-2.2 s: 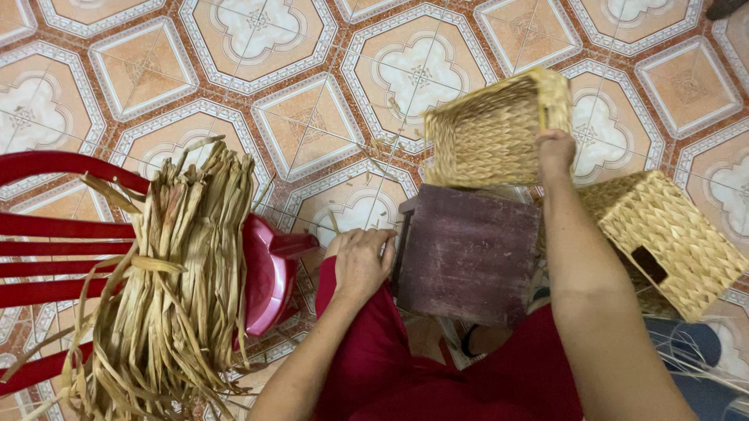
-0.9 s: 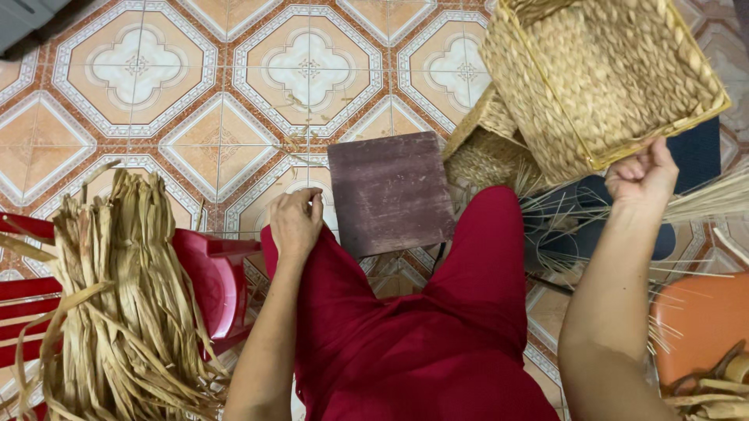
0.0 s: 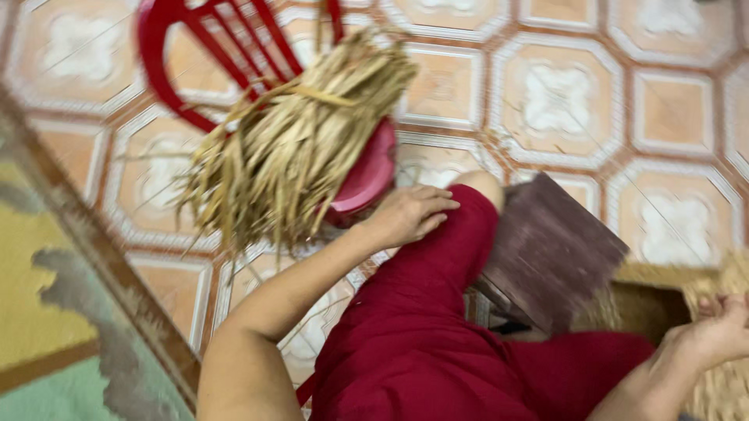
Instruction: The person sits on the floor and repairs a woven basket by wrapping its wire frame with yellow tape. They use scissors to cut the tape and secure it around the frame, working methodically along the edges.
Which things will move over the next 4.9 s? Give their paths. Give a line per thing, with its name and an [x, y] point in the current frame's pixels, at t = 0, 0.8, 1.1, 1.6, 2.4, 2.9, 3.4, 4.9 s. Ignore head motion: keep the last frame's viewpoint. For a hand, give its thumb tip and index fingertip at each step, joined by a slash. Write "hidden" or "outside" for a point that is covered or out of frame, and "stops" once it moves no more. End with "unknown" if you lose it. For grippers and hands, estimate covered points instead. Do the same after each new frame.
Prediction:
woven basket with yellow rim: [720, 339] outside stops
rectangular wire basket frame: hidden hidden hidden hidden [728, 279] outside outside [587, 255]
left hand: [445, 218]/[457, 202] [121, 108]/[116, 115] [129, 102]/[136, 117] unknown
right hand: [724, 298]/[739, 292] [613, 226]/[613, 217] [628, 241]/[627, 231] [699, 281]/[701, 270] outside outside [597, 265]/[607, 237] [585, 301]/[590, 290]

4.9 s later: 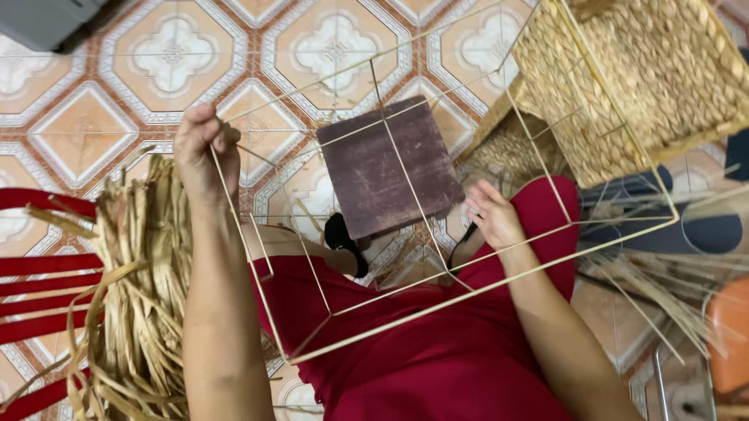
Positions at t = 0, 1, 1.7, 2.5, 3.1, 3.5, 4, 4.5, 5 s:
rectangular wire basket frame: [427, 181] [412, 165] [412, 153] [423, 152] stops
roll of yellow tape: hidden hidden hidden outside [465, 206] [437, 207] [426, 208] [420, 199] [414, 198]
left hand: [212, 124]/[207, 111] [301, 141]/[285, 116] [301, 136]/[282, 116] [294, 157]/[269, 132] [412, 238]/[431, 210] [400, 240]/[417, 202] [380, 238]/[403, 200] [355, 233]/[384, 207] [349, 229]/[377, 211]
right hand: [479, 197]/[478, 182] [474, 235]/[472, 228] outside outside [527, 211]/[504, 176] [495, 232]/[477, 182] [469, 253]/[462, 187] [481, 222]/[466, 186] [450, 238]/[455, 192]

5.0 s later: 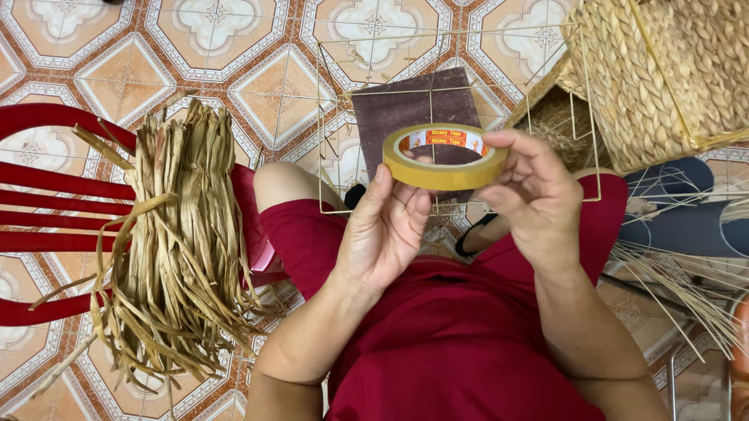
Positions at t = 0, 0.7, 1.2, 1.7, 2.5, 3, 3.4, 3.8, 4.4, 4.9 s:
roll of yellow tape: [446, 156] [473, 184] [462, 169] [448, 170] [454, 177] [453, 178] [443, 172] [486, 215] [483, 191] [480, 177]
left hand: [382, 170]/[411, 156] [447, 220]/[450, 171] [471, 237]/[459, 197] [476, 232]/[458, 193] [474, 241]/[468, 197] [472, 245]/[466, 201] [468, 238]/[461, 195] [461, 263]/[484, 211] [467, 193]/[464, 226] [440, 206]/[466, 199]
right hand: [485, 185]/[496, 140] [511, 174]/[520, 142] [476, 221]/[509, 152] [468, 210]/[488, 187] [494, 214]/[485, 183] [489, 205]/[515, 174] [469, 222]/[490, 200] [522, 217]/[508, 172] [508, 183]/[491, 165] [535, 135]/[506, 139]

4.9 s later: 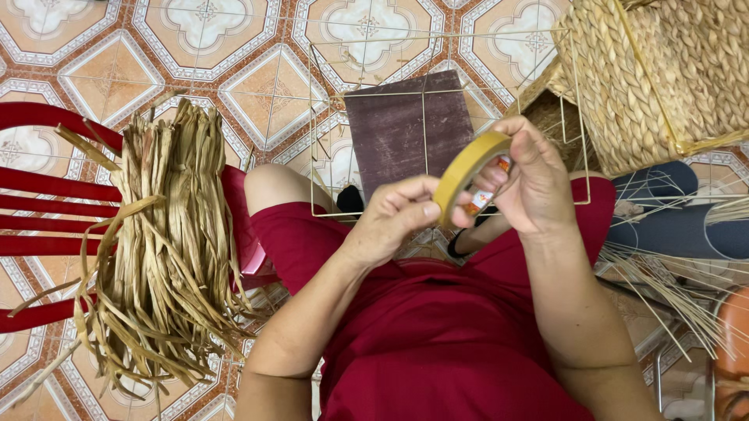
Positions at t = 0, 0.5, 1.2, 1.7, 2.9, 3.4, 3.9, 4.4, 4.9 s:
roll of yellow tape: [474, 178] [472, 156] [457, 139] [465, 151] [471, 167] [484, 159] stops
left hand: [435, 206]/[460, 199] [446, 200]/[467, 163] [438, 186]/[441, 139] [444, 185]/[451, 143] [451, 214]/[479, 177] [459, 212]/[474, 176] [456, 211]/[476, 171] [459, 200]/[471, 190] [461, 206]/[471, 190]
right hand: [527, 137]/[499, 141] [522, 117]/[494, 142] [497, 136]/[464, 142] [481, 148]/[456, 158] [478, 146]/[466, 129] [487, 135]/[464, 130] [478, 143]/[464, 127] [486, 136]/[466, 137] [487, 137]/[473, 131]

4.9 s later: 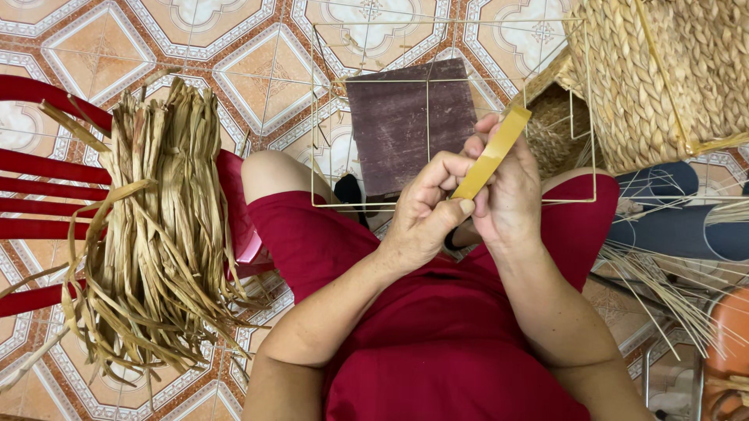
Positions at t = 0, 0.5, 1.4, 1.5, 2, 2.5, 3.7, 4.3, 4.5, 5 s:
roll of yellow tape: [490, 157] [492, 159] [504, 159] [506, 160] [509, 162] [513, 166] [514, 166] [541, 166] [545, 169] [551, 193]
left hand: [471, 202]/[482, 186] [472, 203]/[481, 185] [471, 209]/[491, 183] [469, 209]/[489, 186] [466, 212]/[489, 193] [467, 214]/[495, 197] [472, 206]/[491, 196] [474, 217]/[468, 202] [475, 214]/[468, 200] [469, 208]/[471, 206]
right hand: [499, 132]/[484, 126] [496, 136]/[486, 130] [517, 132]/[496, 123] [518, 133]/[497, 123] [521, 132]/[501, 126] [524, 130]/[502, 125] [526, 135]/[503, 127] [569, 134]/[548, 133] [578, 139]/[561, 134] [588, 176]/[587, 151]

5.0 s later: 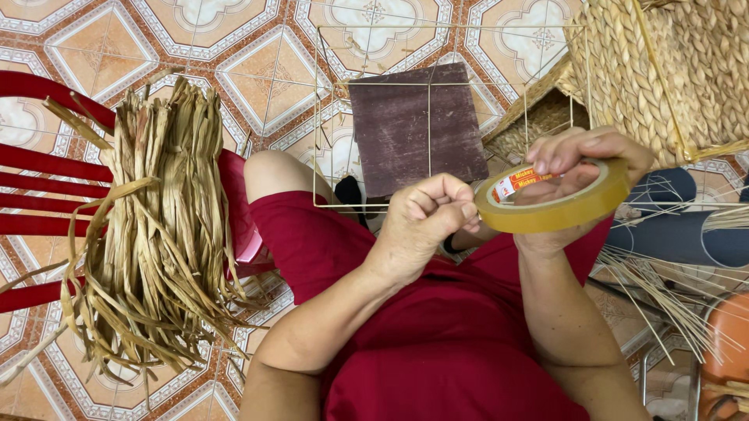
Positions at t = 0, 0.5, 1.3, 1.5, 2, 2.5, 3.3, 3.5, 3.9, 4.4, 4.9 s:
rectangular wire basket frame: [453, 116] [453, 116] [453, 116] [453, 116] [453, 116] [453, 116] [426, 134] [426, 132] [438, 130] [455, 126] [462, 125]
roll of yellow tape: [552, 195] [556, 170] [565, 198] [563, 204] [527, 192] [427, 247] [387, 216] [387, 213] [471, 230] [626, 220] [619, 213]
left hand: [470, 209]/[472, 207] [482, 213]/[479, 191] [477, 202]/[476, 199] [475, 209]/[472, 207] [438, 208]/[429, 205] [379, 261]/[371, 247] [312, 200]/[302, 186] [317, 207]/[308, 176] [322, 207]/[311, 180] [323, 202]/[324, 193] [326, 199]/[325, 185]
right hand: [590, 178]/[589, 154] [590, 140]/[569, 138] [611, 184]/[613, 154] [602, 189]/[611, 161] [557, 171]/[571, 157] [440, 251]/[437, 234] [389, 219]/[386, 212] [390, 216]/[389, 212] [498, 233]/[488, 225] [612, 232]/[637, 230] [611, 223]/[630, 222]

